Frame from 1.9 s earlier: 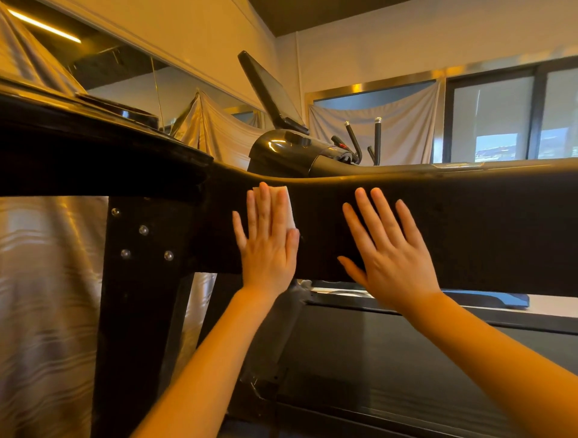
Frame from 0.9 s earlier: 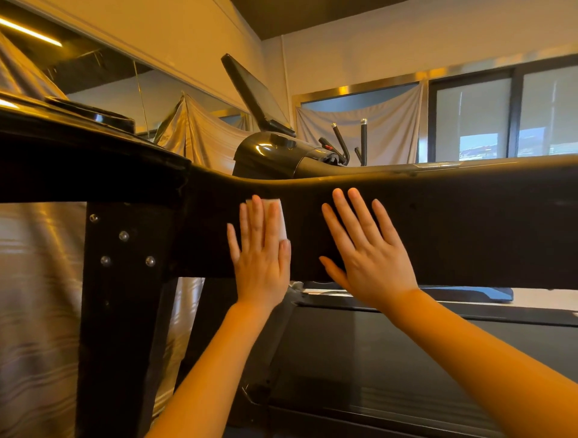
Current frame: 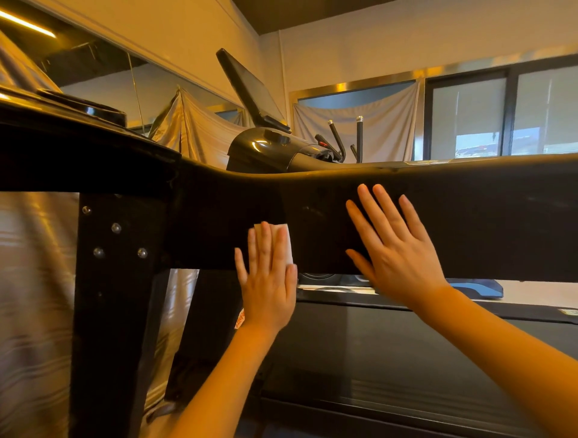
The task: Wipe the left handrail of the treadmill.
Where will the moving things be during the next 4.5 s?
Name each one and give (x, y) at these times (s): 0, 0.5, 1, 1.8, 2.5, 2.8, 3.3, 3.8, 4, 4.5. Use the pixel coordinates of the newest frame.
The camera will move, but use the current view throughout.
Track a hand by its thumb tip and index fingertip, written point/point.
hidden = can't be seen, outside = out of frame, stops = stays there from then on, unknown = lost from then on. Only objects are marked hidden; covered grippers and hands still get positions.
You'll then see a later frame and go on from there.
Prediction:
folded white wipe: (275, 245) (276, 212) (301, 191) (311, 248) (312, 208) (314, 238) (325, 221) (330, 199) (334, 239) (320, 185)
left hand: (291, 259)/(276, 225) (293, 229)/(275, 193) (318, 209)/(304, 168) (327, 264)/(314, 227) (331, 224)/(312, 186) (334, 253)/(317, 215) (346, 240)/(330, 201) (353, 217)/(336, 177) (356, 256)/(343, 216) (337, 203)/(326, 162)
right hand: (347, 243)/(353, 194) (348, 243)/(354, 196) (352, 244)/(354, 197) (375, 244)/(381, 200) (386, 242)/(385, 199) (386, 242)/(386, 199) (387, 243)/(387, 199) (387, 242)/(386, 198) (411, 237)/(427, 187) (417, 239)/(437, 187)

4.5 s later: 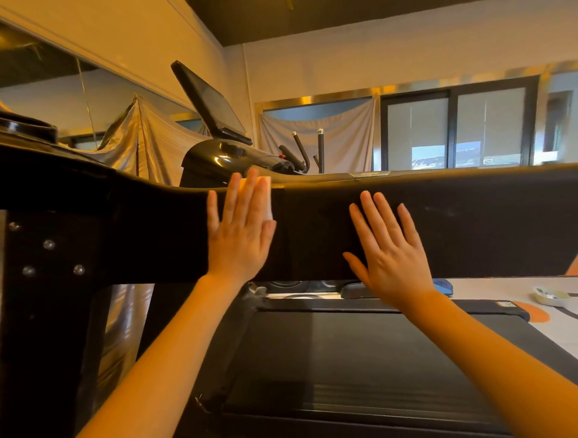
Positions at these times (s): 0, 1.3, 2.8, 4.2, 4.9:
folded white wipe: (256, 199) (290, 257) (329, 246) (354, 229) (369, 202)
left hand: (272, 214)/(261, 177) (313, 272)/(298, 234) (355, 264)/(340, 222) (380, 250)/(367, 203) (403, 226)/(384, 177)
right hand: (344, 246)/(357, 200) (354, 242)/(369, 196) (404, 239)/(417, 198) (427, 241)/(454, 197) (444, 245)/(471, 200)

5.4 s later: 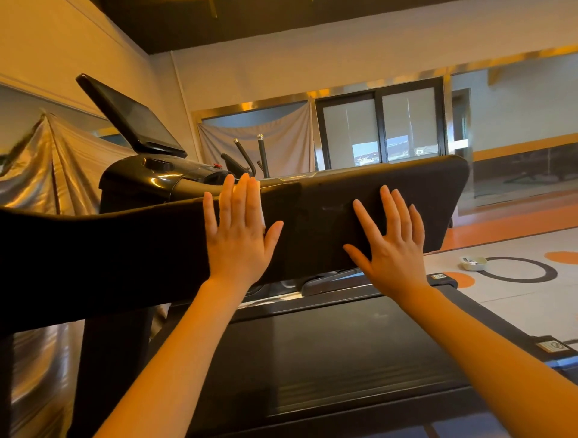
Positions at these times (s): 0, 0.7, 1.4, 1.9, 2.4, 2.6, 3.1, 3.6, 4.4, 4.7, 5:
folded white wipe: (246, 204) (284, 251) (306, 210) (309, 220) (302, 201) (327, 192) (328, 192) (330, 214) (322, 257) (336, 247) (347, 205)
left hand: (280, 216)/(251, 179) (318, 269)/(292, 225) (342, 231)/(313, 184) (340, 241)/(321, 195) (302, 206)/(313, 171) (334, 194)/(339, 160) (337, 201)/(344, 164) (342, 229)/(342, 188) (332, 273)/(331, 235) (349, 265)/(348, 225) (360, 220)/(359, 175)
right hand: (345, 238)/(361, 195) (360, 242)/(380, 198) (364, 245)/(382, 201) (368, 246)/(382, 203) (376, 245)/(392, 202) (376, 245)/(394, 200) (378, 246)/(395, 201) (377, 246)/(394, 201) (376, 246)/(392, 203) (376, 246)/(393, 202) (375, 243)/(409, 197)

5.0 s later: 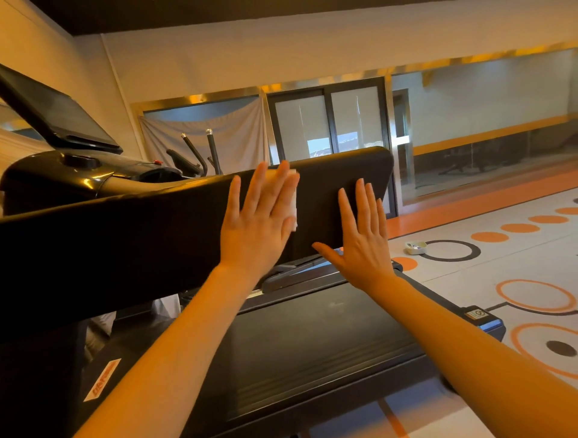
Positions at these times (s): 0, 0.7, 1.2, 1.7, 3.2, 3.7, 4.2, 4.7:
folded white wipe: (281, 199) (288, 179) (280, 180) (286, 182) (295, 186) (333, 187) (306, 211) (326, 196)
left hand: (295, 213)/(290, 167) (294, 189)/(294, 157) (282, 205)/(264, 169) (254, 207)/(238, 165) (254, 205)/(238, 163) (256, 205)/(241, 162) (255, 204)/(241, 163) (262, 203)/(243, 162)
right hand: (313, 236)/(343, 188) (319, 220)/(328, 181) (283, 197)/(288, 158) (292, 206)/(287, 173) (289, 194)/(286, 154) (322, 193)/(338, 156) (295, 217)/(312, 182) (315, 202)/(339, 171)

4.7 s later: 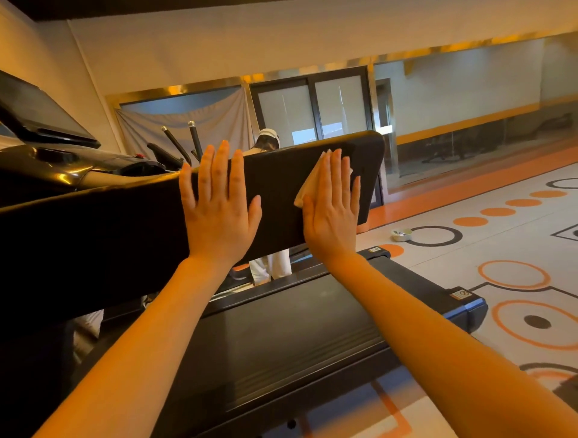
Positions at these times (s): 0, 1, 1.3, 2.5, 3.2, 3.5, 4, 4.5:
folded white wipe: (318, 182) (355, 160) (342, 209) (323, 222) (315, 226) (298, 203) (219, 131) (137, 134)
left hand: (254, 192)/(232, 149) (258, 191)/(236, 150) (258, 191)/(236, 150) (258, 193)/(237, 151) (257, 193)/(238, 151) (249, 191)/(236, 155) (170, 155)/(165, 141) (69, 177)/(66, 170)
right hand: (307, 189)/(330, 157) (344, 164)/(373, 143) (332, 215)/(358, 190) (311, 230)/(334, 200) (309, 236)/(319, 212) (297, 211)/(304, 189) (220, 144)/(220, 118) (142, 151)/(139, 127)

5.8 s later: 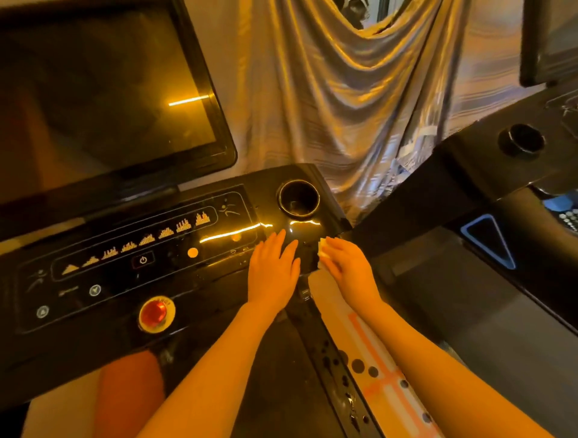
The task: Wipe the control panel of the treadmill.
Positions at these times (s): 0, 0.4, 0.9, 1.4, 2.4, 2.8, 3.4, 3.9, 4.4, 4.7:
folded white wipe: (323, 254) (312, 240) (323, 224) (324, 213) (321, 194) (314, 178) (306, 170) (301, 168) (290, 166) (288, 170)
left hand: (297, 255)/(292, 234) (284, 229)/(275, 208) (284, 234)/(274, 212) (278, 204)/(273, 188) (279, 207)/(272, 192) (277, 211)/(271, 195) (277, 213)/(271, 196) (278, 211)/(269, 189) (256, 217)/(248, 203) (257, 216)/(249, 202)
right hand: (323, 260)/(322, 248) (309, 242)/(318, 224) (318, 228)/(334, 208) (320, 217)/(330, 198) (320, 200)/(320, 184) (310, 183)/(313, 171) (305, 180)/(307, 166) (296, 179)/(298, 162) (279, 183)/(284, 160) (279, 189)/(283, 165)

